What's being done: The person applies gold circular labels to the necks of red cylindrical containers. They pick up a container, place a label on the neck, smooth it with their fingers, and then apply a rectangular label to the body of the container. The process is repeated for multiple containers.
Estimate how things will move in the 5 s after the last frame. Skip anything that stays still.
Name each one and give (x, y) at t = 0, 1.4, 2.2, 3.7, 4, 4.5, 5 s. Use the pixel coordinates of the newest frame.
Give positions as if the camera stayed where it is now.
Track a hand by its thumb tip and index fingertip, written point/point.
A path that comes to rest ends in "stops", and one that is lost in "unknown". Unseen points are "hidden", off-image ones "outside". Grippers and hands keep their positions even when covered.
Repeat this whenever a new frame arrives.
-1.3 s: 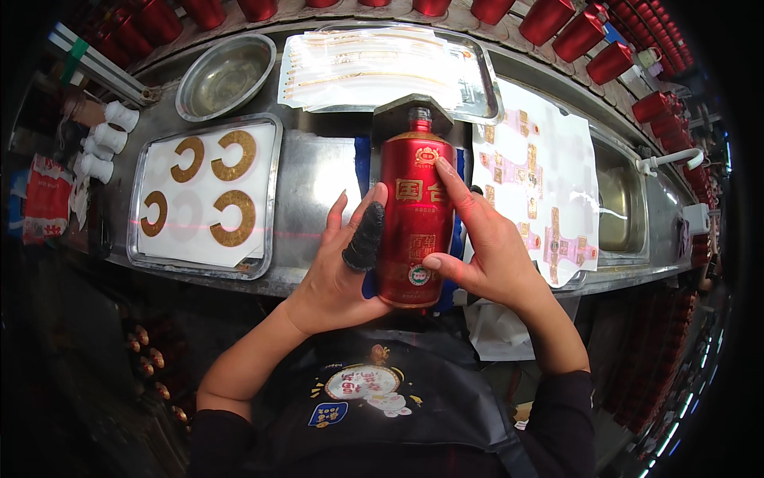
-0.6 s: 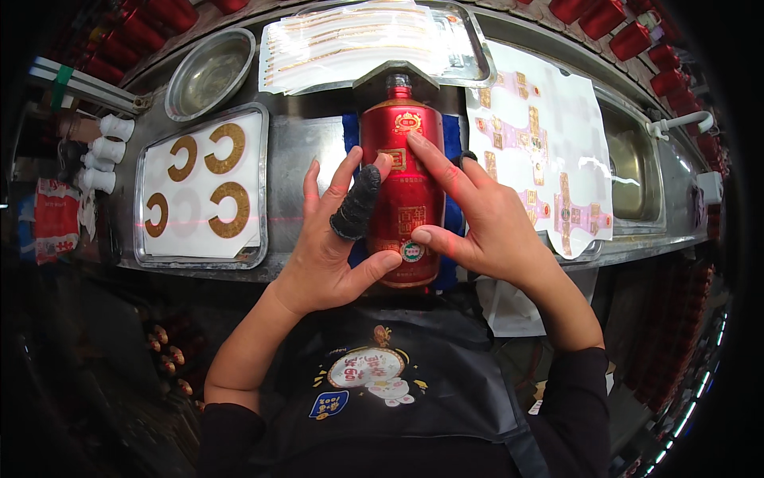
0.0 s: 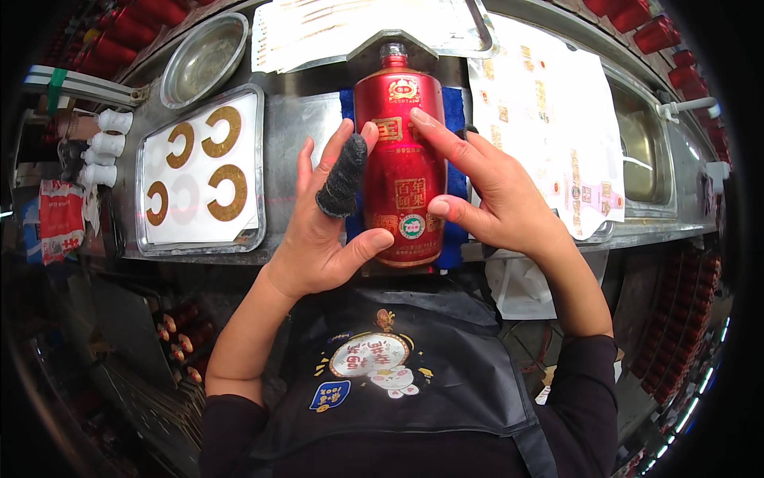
dark blue squeegee: hidden hidden hidden hidden (520, 204) (446, 173) (400, 42)
left hand: (395, 242)/(380, 143) (390, 229)/(348, 134) (400, 237)/(384, 147) (389, 241)/(356, 146) (392, 248)/(344, 142) (410, 262)/(352, 153) (414, 261)/(348, 148)
right hand: (430, 215)/(420, 123) (437, 219)/(448, 114) (426, 227)/(422, 135) (436, 236)/(432, 145) (514, 143)/(493, 106) (437, 166)/(432, 137) (396, 68)/(383, 30)

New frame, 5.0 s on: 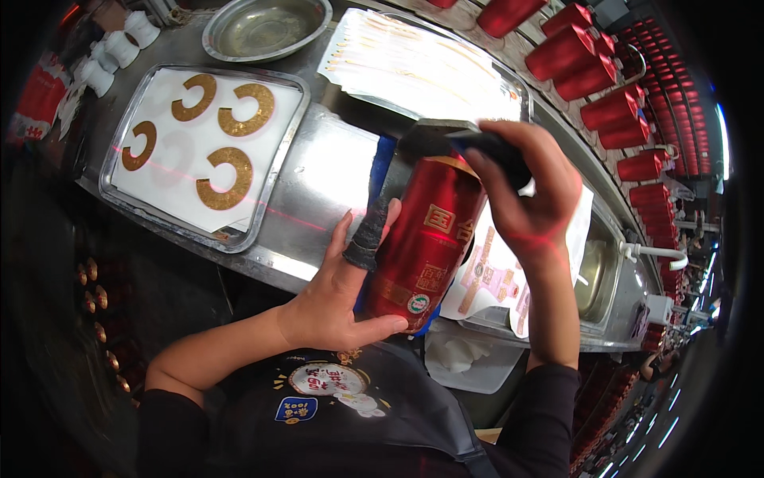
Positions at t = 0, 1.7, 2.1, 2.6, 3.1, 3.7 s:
red bottle with gold lettering: (430, 237) (420, 235) (413, 231) (410, 226) (423, 238) (423, 234)
dark blue squeegee: (489, 153) (391, 352) (436, 297) (450, 299) (472, 280) (435, 318)
left hand: (401, 323)/(390, 208) (381, 318)/(393, 216) (390, 314)/(375, 201) (381, 307)/(373, 202) (403, 308)/(414, 240) (402, 301)/(410, 228)
right hand: (472, 168)/(486, 137) (392, 355)/(398, 353) (438, 288)/(443, 281) (445, 290)/(454, 288) (462, 271)/(481, 265) (421, 307)/(439, 299)

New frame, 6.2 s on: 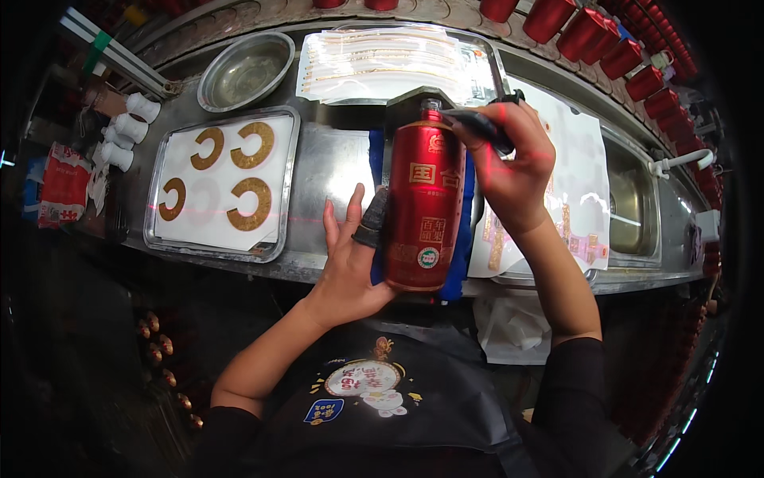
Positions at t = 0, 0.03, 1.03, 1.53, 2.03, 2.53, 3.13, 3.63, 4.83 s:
red bottle with gold lettering: (424, 201) (425, 202) (424, 199) (421, 196) (413, 193) (419, 200) (426, 199) (437, 197) (190, 364)
dark blue squeegee: (475, 125) (467, 149) (459, 287) (486, 278) (446, 264) (475, 266) (473, 172) (535, 242) hidden
left hand: (412, 280)/(394, 203) (413, 280)/(393, 201) (396, 305)/(391, 268) (404, 305)/(404, 279) (422, 272)/(417, 201) (423, 294)/(396, 205) (427, 216)/(414, 173) (423, 98)/(413, 127) (181, 359)/(181, 366)
right hand: (447, 193)/(449, 179) (451, 186)/(454, 177) (452, 278)/(475, 259) (484, 266)/(502, 253) (451, 253)/(465, 239) (471, 253)/(486, 244) (477, 151)/(489, 138) (541, 222)/(535, 211) (429, 198)/(409, 145)

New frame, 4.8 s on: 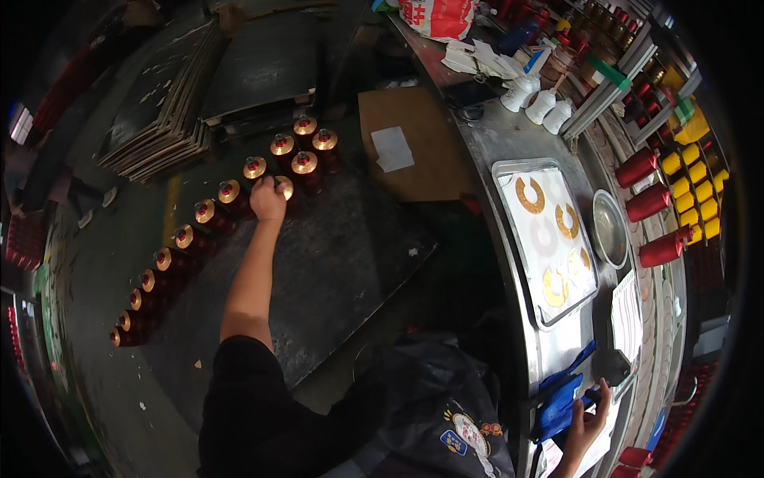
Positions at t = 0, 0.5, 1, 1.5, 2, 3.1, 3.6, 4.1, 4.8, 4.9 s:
plain red bottle: (636, 167) (636, 167) (636, 167) (676, 259) (671, 275) (621, 358) (617, 335) (608, 337) stops
gold C-shaped label: (567, 221) (567, 221) (567, 221) (567, 221) (567, 221) (567, 221) (567, 221) (540, 189) (528, 164) (528, 163)
left hand: (282, 185)/(273, 186) (274, 181)/(269, 177) (529, 179)/(525, 167) (690, 236)/(680, 215) (682, 257)/(675, 246) (627, 335)/(631, 309) (599, 358)/(630, 321) (531, 174)/(529, 151) (517, 150)/(515, 141) (516, 145)/(514, 138)
right hand: (580, 402)/(604, 379) (577, 404)/(597, 383) (571, 416)/(593, 402) (564, 445)/(578, 439) (565, 430)/(578, 424) (583, 392)/(596, 373) (587, 387)/(600, 375) stops

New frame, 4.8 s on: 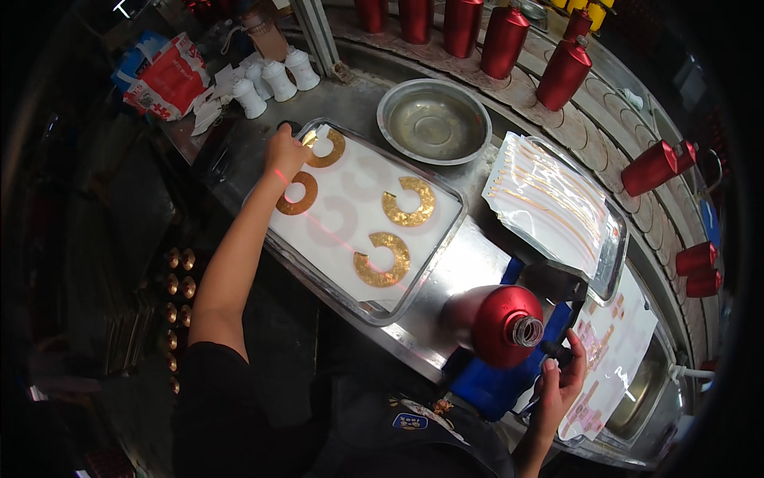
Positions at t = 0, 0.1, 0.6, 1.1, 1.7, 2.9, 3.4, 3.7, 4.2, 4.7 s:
gold C-shaped label: (325, 147) (323, 146) (329, 202) (407, 377) (523, 342) (516, 336) (513, 339) stops
dark blue squeegee: hidden hidden (417, 428) (419, 434) (532, 391) (511, 393) stops
left hand: (302, 146)/(293, 140) (298, 143)/(290, 139) (319, 189)/(308, 174) (379, 367)/(382, 316) (461, 344)/(455, 305) (486, 345)/(483, 277) (482, 342)/(481, 277) (481, 342)/(480, 275) (478, 340)/(479, 274) (479, 389)/(460, 300)
right hand: (548, 362)/(568, 333) (545, 366)/(566, 337) (403, 386)/(404, 357) (428, 392)/(441, 377) (551, 337)/(566, 288) (524, 343)/(570, 280) (521, 344)/(566, 280) (522, 338)/(559, 278) (517, 338)/(558, 279) (514, 336)/(560, 278)

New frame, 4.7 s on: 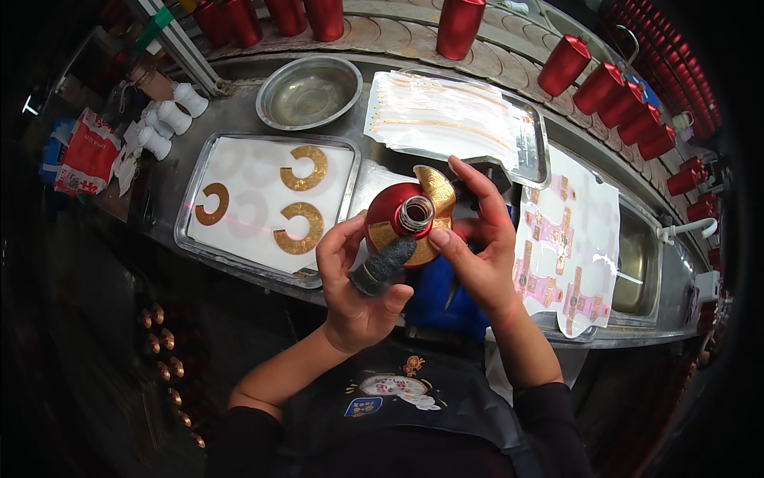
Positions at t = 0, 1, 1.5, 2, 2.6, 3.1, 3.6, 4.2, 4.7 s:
plain red bottle: (403, 226) (396, 218) (396, 229) (399, 228) (396, 235) stops
gold C-shaped label: (425, 237) (409, 232) (407, 241) (406, 241) (417, 236) (417, 239) (416, 243) (413, 247) (400, 239)
dark blue squeegee: (454, 290) (455, 280) (457, 283) (458, 288) (446, 303) (449, 297) (452, 303) (480, 214) (477, 208)
left hand: (417, 296)/(357, 217) (424, 263)/(374, 204) (411, 282)/(390, 187) (400, 284)/(396, 186) (406, 252)/(413, 199) (404, 255)/(411, 201) (406, 252)/(412, 200) (405, 286)/(407, 201) (401, 277)/(390, 189)
right hand: (430, 232)/(452, 160) (428, 210)/(434, 149) (431, 227)/(442, 162) (431, 231)/(450, 162) (423, 247)/(435, 197) (420, 236)/(426, 202) (419, 251)/(429, 202) (463, 215)/(472, 190) (457, 213)/(472, 187)

